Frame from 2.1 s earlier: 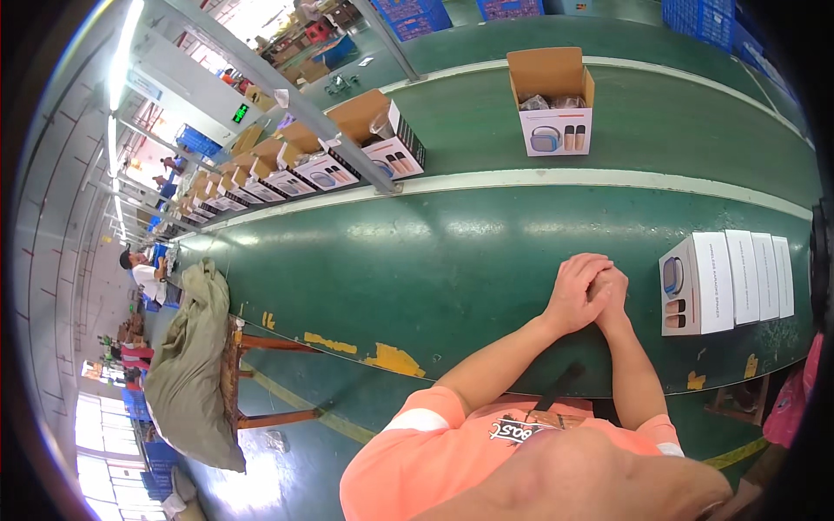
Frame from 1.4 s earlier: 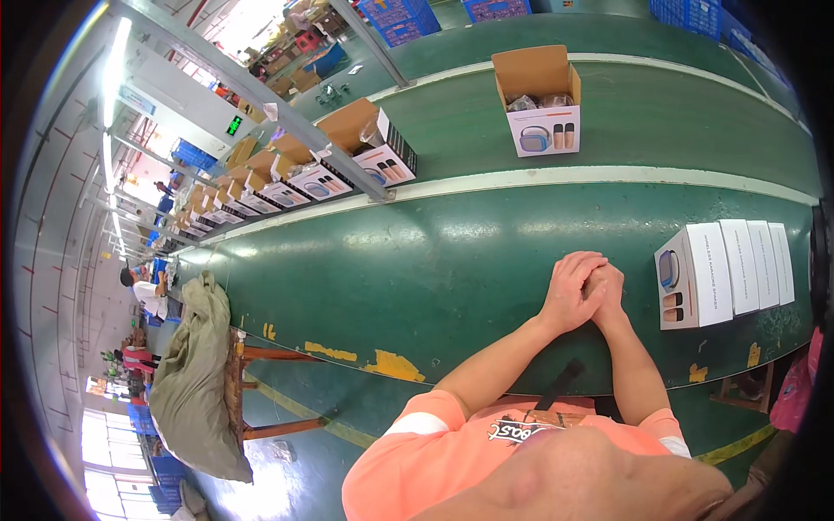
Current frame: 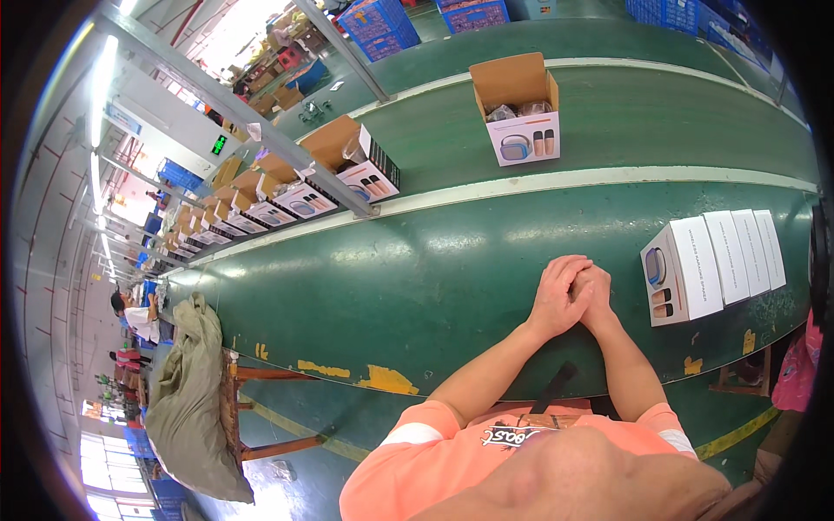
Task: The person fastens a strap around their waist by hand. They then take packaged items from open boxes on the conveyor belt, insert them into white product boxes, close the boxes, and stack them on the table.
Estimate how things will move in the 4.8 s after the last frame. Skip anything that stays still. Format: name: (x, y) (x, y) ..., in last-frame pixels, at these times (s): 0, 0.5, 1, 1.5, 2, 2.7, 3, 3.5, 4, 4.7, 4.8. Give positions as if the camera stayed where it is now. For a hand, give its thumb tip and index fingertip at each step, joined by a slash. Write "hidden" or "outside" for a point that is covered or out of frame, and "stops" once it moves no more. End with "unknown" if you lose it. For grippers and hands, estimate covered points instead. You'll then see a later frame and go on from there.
right hand: (562, 283)/(568, 284) (560, 280)/(568, 284) (559, 281)/(567, 285) (561, 284)/(567, 286) (561, 281)/(568, 285) (572, 276)/(576, 280) (571, 276)/(575, 279) (566, 280)/(570, 281) (560, 280)/(565, 285) (520, 285)/(526, 290) (516, 283)/(522, 289)

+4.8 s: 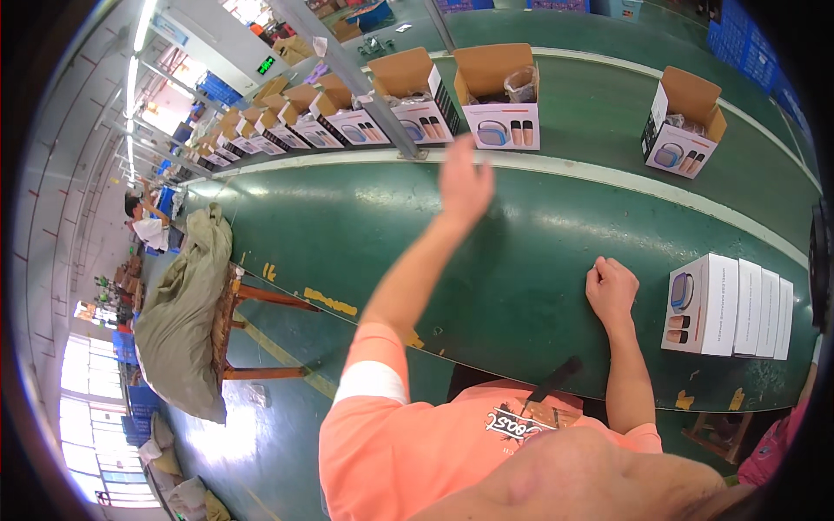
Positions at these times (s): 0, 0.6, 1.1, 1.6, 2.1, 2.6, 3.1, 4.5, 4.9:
row of closed white speaker boxes: (726, 307) (726, 307) (726, 307) (726, 307) (726, 307) (726, 307) (726, 307) (735, 286) (783, 170)
white karaoke speaker box: (416, 102) (411, 107) (414, 177) (437, 255) (389, 268) (379, 267) (360, 266) (633, 270) (736, 142)
left hand: (488, 164)/(480, 142) (416, 127)/(414, 115) (436, 213)/(446, 201) (410, 257)/(416, 229) (435, 287)/(428, 254) (431, 304)/(431, 266) (414, 299)/(425, 275) (605, 339)/(623, 260) (707, 177)/(683, 116)
right hand: (595, 267)/(599, 274) (563, 261)/(567, 265) (518, 269)/(534, 249) (544, 302)/(538, 241) (496, 304)/(499, 256) (478, 312)/(493, 290) (471, 321)/(488, 309) (771, 336)/(778, 335) (805, 211)/(792, 200)

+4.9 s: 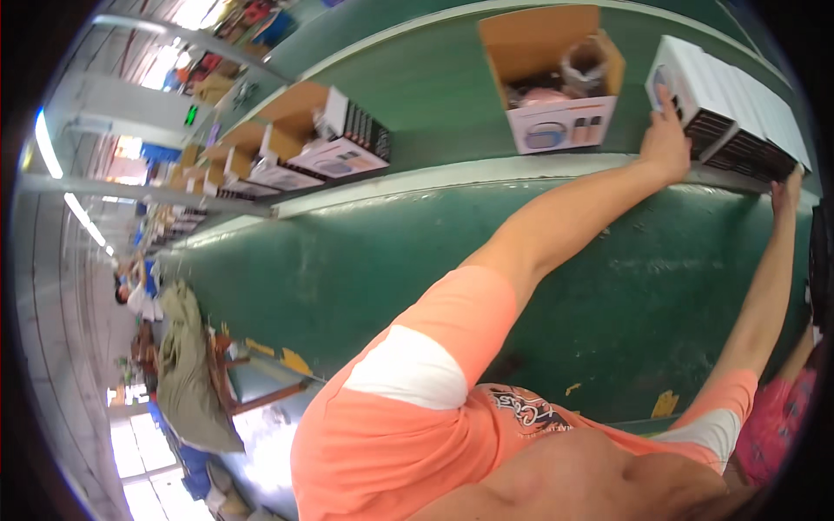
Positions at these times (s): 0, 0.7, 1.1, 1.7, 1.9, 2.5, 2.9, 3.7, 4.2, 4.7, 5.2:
row of closed white speaker boxes: (743, 117) (679, 210) (679, 210) (679, 210) (679, 210) (679, 210) (679, 210) hidden hidden hidden hidden
white karaoke speaker box: (687, 94) (609, 103) (609, 103) (609, 103) (609, 103) (609, 103) hidden hidden hidden hidden hidden
white karaoke speaker box: (280, 159) (259, 168) (250, 222) (313, 313) (306, 315) (284, 328) (272, 328) (236, 358) (234, 357) (244, 354) (317, 374)
white karaoke speaker box: hidden (168, 244) (168, 244) (168, 244) (168, 244) (168, 244) (168, 244) (168, 244) (168, 244) (168, 244) (194, 206)
left hand: (660, 143)/(625, 82) (251, 186)/(245, 174) (251, 257)/(245, 250) (261, 305)/(268, 283) (265, 324)/(256, 291) (254, 332)/(228, 307) (251, 328)/(222, 303) (250, 364)/(237, 345) (253, 363)/(239, 353) (222, 310)/(210, 287) (206, 210)/(202, 200)
right hand: (768, 144)/(752, 132) (528, 260)/(531, 267) (362, 310)/(361, 277) (337, 325)/(343, 270) (342, 320)/(356, 266) (319, 333)/(341, 275) (308, 334)/(317, 278) (266, 371)/(260, 357) (271, 378)/(274, 364) (293, 377)/(272, 374) (366, 404)/(358, 404)

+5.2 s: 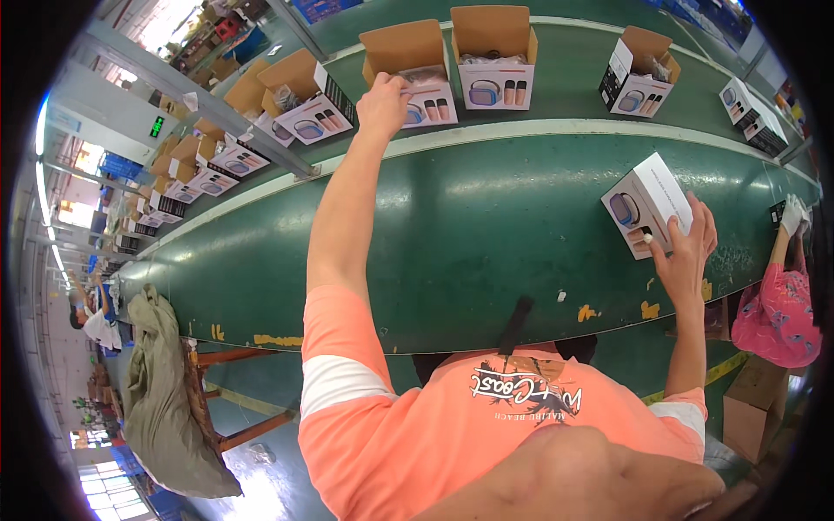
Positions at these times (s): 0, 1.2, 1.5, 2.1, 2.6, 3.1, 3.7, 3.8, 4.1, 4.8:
white karaoke speaker box: (648, 206) (625, 216) stops
white karaoke speaker box: (412, 81) (462, 253) (452, 248) (446, 249) (447, 244) (565, 227) (543, 232) (539, 235) (510, 252) (510, 252)
white karaoke speaker box: (262, 115) (262, 115) (262, 115) (262, 115) (262, 115) (312, 69) (259, 31) (255, 40) (280, 273) (345, 307)
left hand: (408, 96)/(400, 87) (445, 259)/(429, 228) (453, 289)/(446, 245) (442, 283)/(452, 252) (427, 280)/(445, 248) (332, 85)/(326, 69) (275, 52)/(263, 53) (269, 56)/(257, 57) (329, 299)/(320, 299) (431, 345)/(400, 299)
right hand: (662, 238)/(673, 224) (513, 259)/(509, 211) (504, 280)/(505, 247) (499, 279)/(513, 259) (496, 281)/(510, 261) (580, 271)/(595, 261) (561, 273)/(576, 258) (558, 275)/(573, 261) (409, 313)/(450, 214) (467, 315)/(449, 248)

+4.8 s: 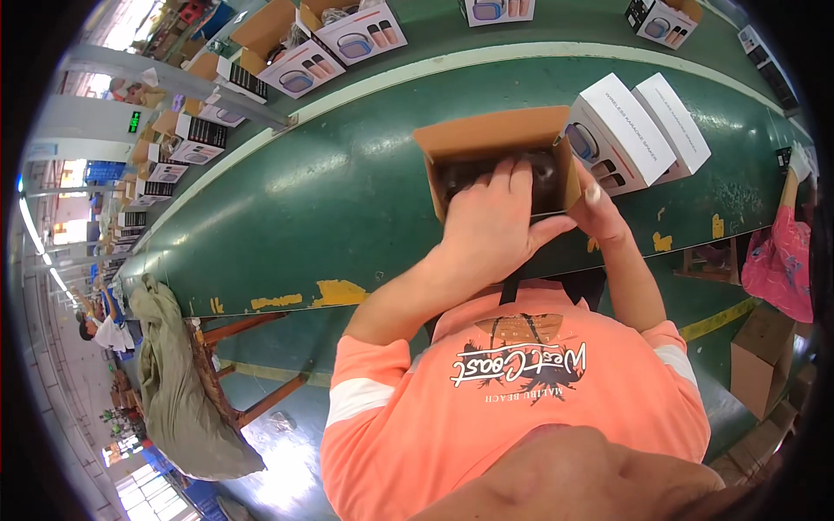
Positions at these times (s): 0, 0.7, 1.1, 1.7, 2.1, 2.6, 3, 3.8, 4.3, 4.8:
white karaoke speaker box: (499, 169) (498, 194) (494, 191) (489, 196) (574, 159) stops
white karaoke speaker box: (293, 55) (293, 55) (293, 55) (293, 55) (293, 55) (350, 14) (409, 191) (411, 218) (409, 205) (420, 205)
left hand: (558, 218)/(520, 179) (470, 217)/(448, 177) (477, 236)/(476, 191) (461, 243)/(482, 205) (385, 50)/(374, 20) (366, 46)/(351, 44) (390, 247)/(384, 242) (399, 259)/(379, 211) (393, 248)/(384, 205) (394, 248)/(401, 211)
right hand: (580, 191)/(538, 143) (543, 237)/(545, 176) (532, 230)/(556, 206) (527, 234)/(550, 216) (580, 205)/(597, 198) (544, 231)/(569, 215) (451, 243)/(472, 137) (452, 256)/(453, 216) (449, 244)/(473, 231) (457, 251)/(480, 235)

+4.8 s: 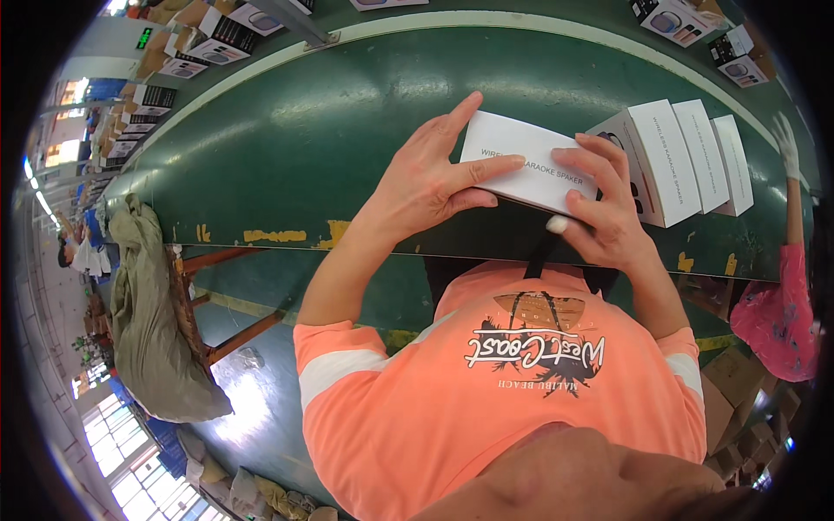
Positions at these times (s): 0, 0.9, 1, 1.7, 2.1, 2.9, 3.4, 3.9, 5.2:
white karaoke speaker box: (732, 164) (738, 183) (730, 175) (741, 163) stops
white karaoke speaker box: (698, 155) (697, 166) (693, 161) (719, 163) stops
white karaoke speaker box: (650, 162) (649, 169) (648, 165) (690, 159) stops
white karaoke speaker box: (528, 163) (584, 168) (590, 164) (632, 153) stops
white karaoke speaker box: (267, 16) (267, 16) (267, 16) outside outside (431, 171) (368, 203) (446, 186) (451, 168)
left hand: (490, 199)/(517, 164) (591, 244)/(531, 123) (590, 235)/(533, 115) outside outside (427, 148)/(403, 96) (451, 141)/(449, 115) (448, 212)/(452, 167) (447, 195)/(472, 167)
right hand: (553, 218)/(580, 210) (745, 237)/(745, 231) (731, 210)/(726, 193) (732, 277)/(745, 251) (539, 249)/(554, 245) (525, 162)/(538, 118) (540, 164)/(553, 110) (512, 218)/(518, 183) (506, 200)/(517, 182)

